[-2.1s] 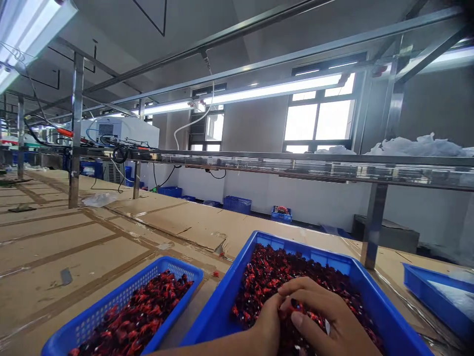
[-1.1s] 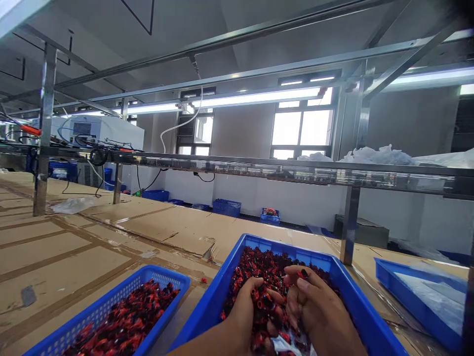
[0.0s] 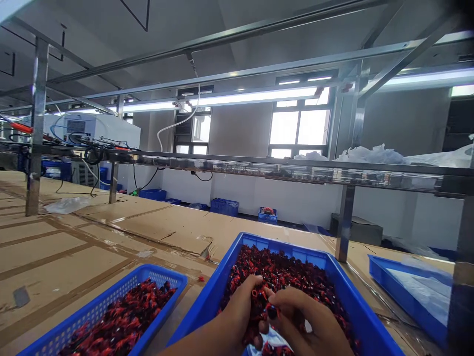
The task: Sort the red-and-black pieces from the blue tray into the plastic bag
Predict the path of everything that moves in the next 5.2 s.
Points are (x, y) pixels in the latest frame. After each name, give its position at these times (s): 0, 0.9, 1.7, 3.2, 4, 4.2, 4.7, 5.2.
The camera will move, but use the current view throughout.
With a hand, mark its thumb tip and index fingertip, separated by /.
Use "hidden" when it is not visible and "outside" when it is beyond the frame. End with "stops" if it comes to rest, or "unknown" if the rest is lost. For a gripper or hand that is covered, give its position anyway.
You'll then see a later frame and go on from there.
handful of red-and-black pieces: (258, 309) (263, 314) (270, 310) (260, 305) (261, 312) (263, 311) (266, 314) (261, 305)
left hand: (260, 277)/(272, 305) (265, 277)/(277, 307) (274, 273)/(283, 311) (267, 267)/(272, 297) (266, 266)/(272, 301) (268, 268)/(274, 304) (274, 275)/(274, 306) (265, 285)/(276, 291)
right hand: (274, 310)/(270, 304) (277, 290)/(274, 295) (281, 277)/(273, 284) (272, 300)/(264, 283) (273, 310)/(264, 303) (276, 303)/(274, 311) (272, 315)/(271, 297) (302, 267)/(304, 288)

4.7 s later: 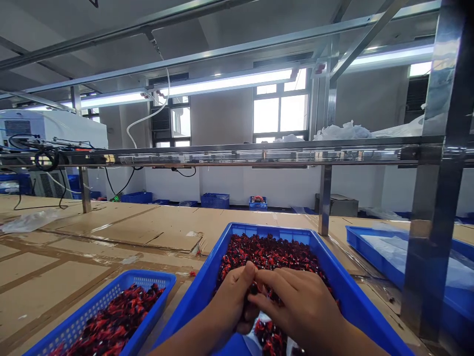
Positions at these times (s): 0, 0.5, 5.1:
left hand: (255, 260)/(258, 289) (250, 271)/(261, 274) (262, 274)/(251, 264)
right hand: (255, 298)/(254, 281) (282, 248)/(284, 267) (266, 274)/(261, 262)

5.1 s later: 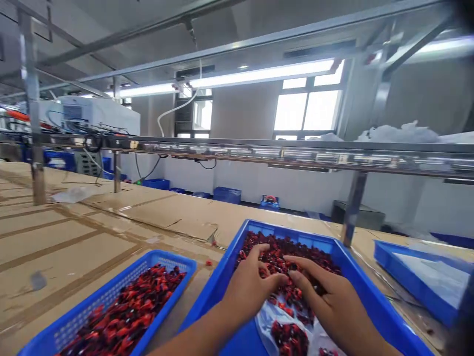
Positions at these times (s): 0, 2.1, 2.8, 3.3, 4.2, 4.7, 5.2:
left hand: (290, 277)/(275, 264) (284, 286)/(287, 282) (286, 292)/(285, 259) (297, 288)/(297, 286) (277, 280)/(276, 267) (295, 289)/(288, 282) (293, 299)/(284, 257)
right hand: (296, 278)/(289, 265) (271, 278)/(268, 271) (294, 286)/(300, 283) (294, 279)/(291, 267) (301, 271)/(303, 280) (297, 264)/(298, 277) (283, 280)/(293, 290)

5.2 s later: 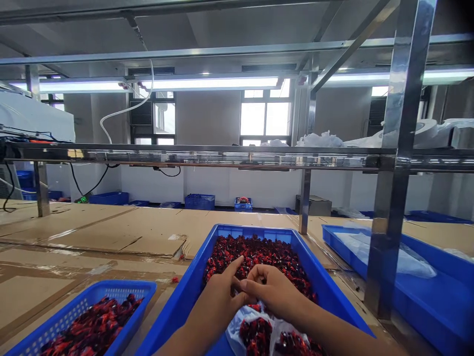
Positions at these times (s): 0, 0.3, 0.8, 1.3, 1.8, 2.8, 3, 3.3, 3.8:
small bunch of red-and-black pieces: (259, 282) (259, 276) (266, 273) (253, 282) (266, 281) (261, 279) (260, 279) (258, 278) (259, 299)
left hand: (251, 296)/(245, 257) (247, 278)/(250, 288) (248, 274)/(249, 281) (257, 293)/(246, 263) unknown
right hand: (243, 280)/(252, 286) (253, 266)/(266, 280) (258, 257)/(265, 275) (245, 271)/(253, 284) (256, 267)/(263, 283) (236, 324)/(229, 306) (237, 295)/(233, 299) (254, 262)/(249, 271) (244, 276)/(250, 293)

